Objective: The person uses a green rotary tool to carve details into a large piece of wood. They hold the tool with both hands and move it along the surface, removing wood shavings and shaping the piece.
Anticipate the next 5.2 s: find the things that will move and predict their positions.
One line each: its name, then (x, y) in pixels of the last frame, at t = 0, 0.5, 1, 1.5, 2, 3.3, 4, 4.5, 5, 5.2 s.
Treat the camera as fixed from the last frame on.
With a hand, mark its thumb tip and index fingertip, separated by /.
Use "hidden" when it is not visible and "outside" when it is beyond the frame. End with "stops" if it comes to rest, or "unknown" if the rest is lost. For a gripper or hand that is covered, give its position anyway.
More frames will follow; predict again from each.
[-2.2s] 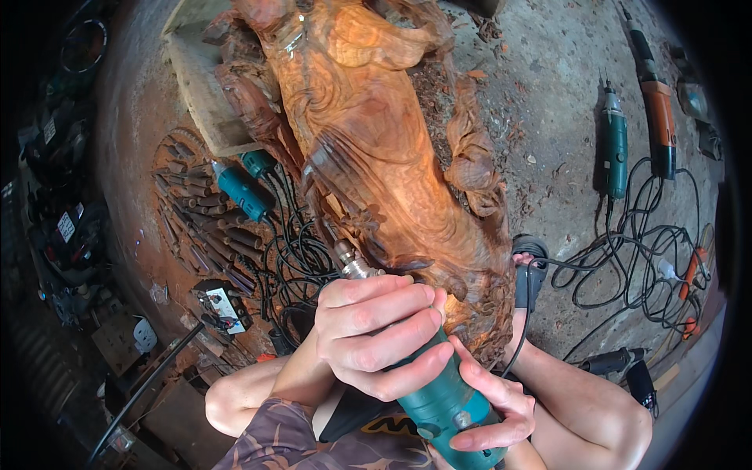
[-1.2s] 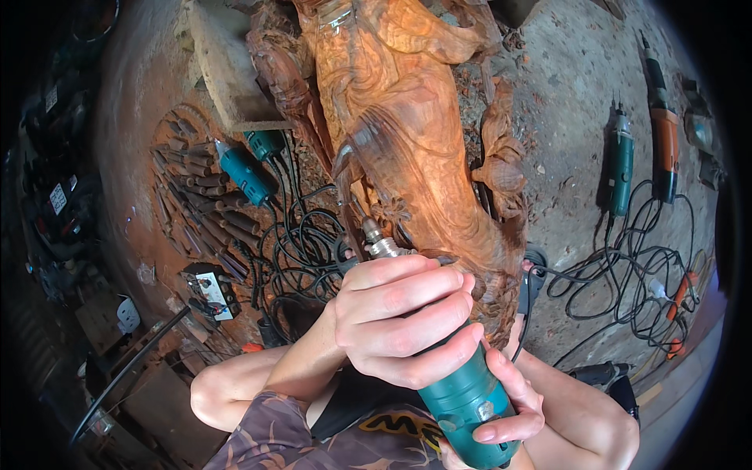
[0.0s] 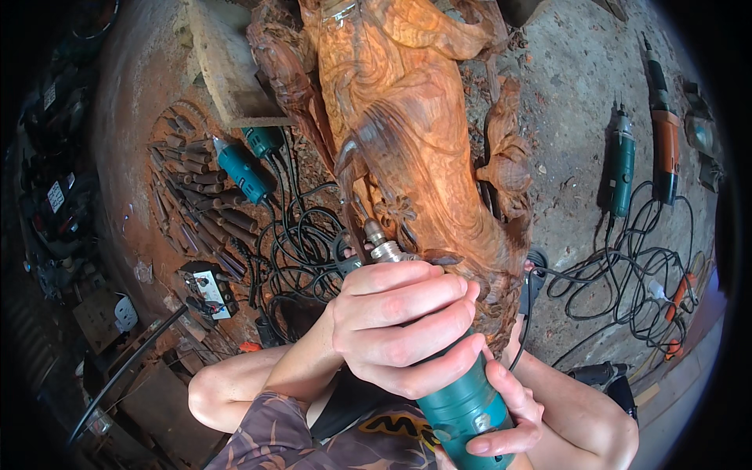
green rotary tool: (444, 364) (452, 358) (448, 363) (437, 375) (434, 374) (455, 369) (436, 382) (441, 380) (446, 378) (452, 374)
left hand: (465, 297)/(476, 345) (468, 293)/(485, 337) (467, 295)/(481, 344) (467, 303)/(470, 356) (465, 299)/(465, 359) (472, 304)/(482, 340) (465, 312)/(458, 367) (471, 313)/(464, 358) (471, 313)/(470, 355) (472, 308)/(481, 350)
right hand: (466, 403)/(509, 371) (426, 433)/(490, 422) (445, 431)/(467, 433) (441, 442)/(483, 400) (444, 435)/(478, 376) (470, 426)/(489, 423) (497, 399)/(465, 371) outside/(480, 368) (478, 467)/(478, 368) (489, 457)/(487, 359)

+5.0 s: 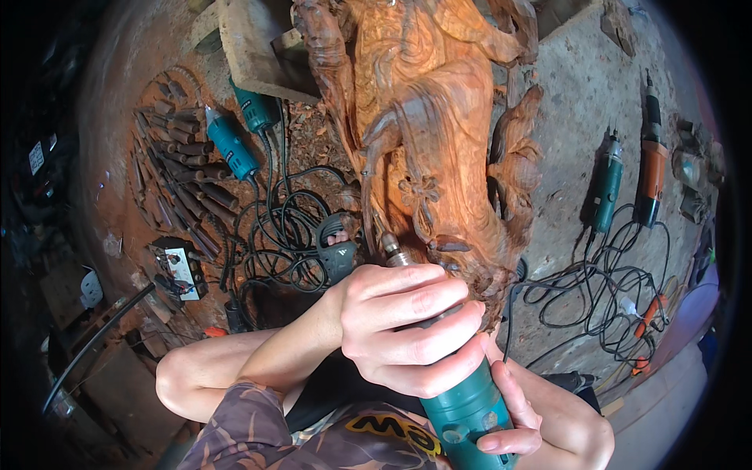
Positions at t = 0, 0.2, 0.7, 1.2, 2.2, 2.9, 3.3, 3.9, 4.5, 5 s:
green rotary tool: (449, 368) (454, 365) (445, 355) (457, 351) (448, 365) (417, 373) (416, 380) (419, 383) (464, 390) (453, 368)
left hand: (470, 305)/(478, 343) (471, 300)/(487, 338) (456, 291)/(482, 326) (462, 289)/(484, 320) (467, 306)/(479, 339) (463, 304)/(459, 350) (458, 310)/(451, 350) (461, 317)/(453, 355) (486, 356)/(498, 360) (463, 318)/(488, 332)
right hand: (485, 457)/(477, 360) (494, 447)/(484, 351) (514, 352)/(490, 298) (524, 391)/(553, 326) (500, 417)/(503, 339) (438, 450)/(418, 459) (443, 443)/(409, 448) (433, 453)/(409, 444) (485, 458)/(490, 389) (525, 387)/(495, 358)

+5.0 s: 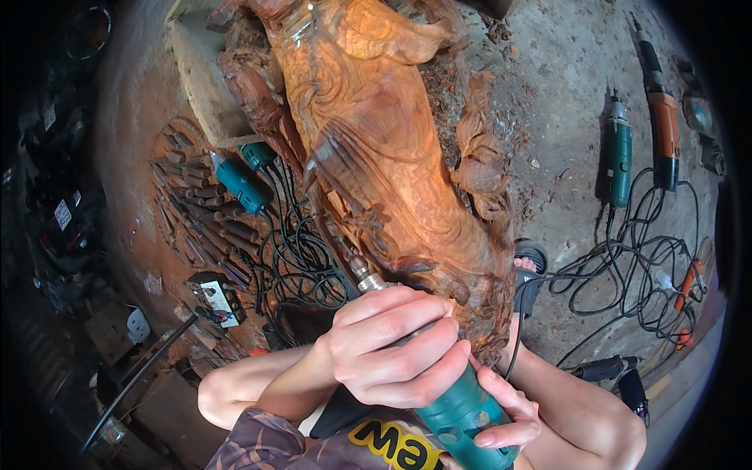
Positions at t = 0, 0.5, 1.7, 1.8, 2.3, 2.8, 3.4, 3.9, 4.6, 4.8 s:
green rotary tool: (437, 381) (435, 371) (436, 384) (428, 386) (427, 386) (425, 388) (435, 378) (438, 380) (416, 396) (416, 400)
left hand: (449, 330)/(464, 347) (442, 313)/(457, 335) (447, 318)/(458, 349) (444, 316)/(453, 353) (440, 319)/(446, 358) (438, 321)/(445, 358) (443, 313)/(455, 346) (447, 315)/(461, 348) (442, 325)/(442, 369) (443, 330)/(440, 373)
right hand: (513, 401)/(492, 367) (498, 421)/(509, 366) (437, 449)/(483, 434) (436, 448)/(475, 443) (488, 396)/(478, 354) (503, 415)/(482, 361) (515, 421)/(522, 357) (498, 442)/(508, 376) (447, 464)/(454, 396) (441, 456)/(451, 390)

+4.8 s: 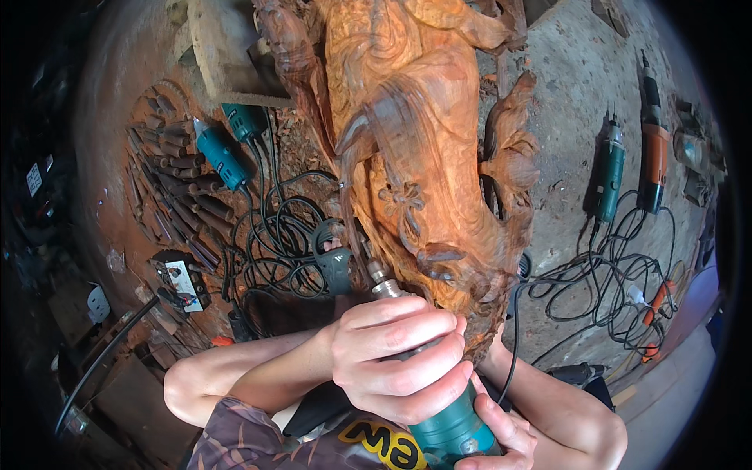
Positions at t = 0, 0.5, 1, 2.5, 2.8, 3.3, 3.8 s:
green rotary tool: (435, 399) (426, 402) (442, 394) (463, 425) (467, 391) (497, 431) (578, 392)
left hand: (451, 325)/(461, 370) (451, 330)/(455, 380) (459, 331)/(470, 370) (484, 354)/(507, 390) (474, 338)/(495, 349) (502, 356)/(533, 400) (582, 399)/(594, 399)
right hand: (461, 456)/(489, 385) (490, 383)/(463, 370) (461, 394)/(439, 374) (479, 447)/(477, 437) (478, 447)/(496, 444) outside/(537, 449) (542, 433)/(566, 370)

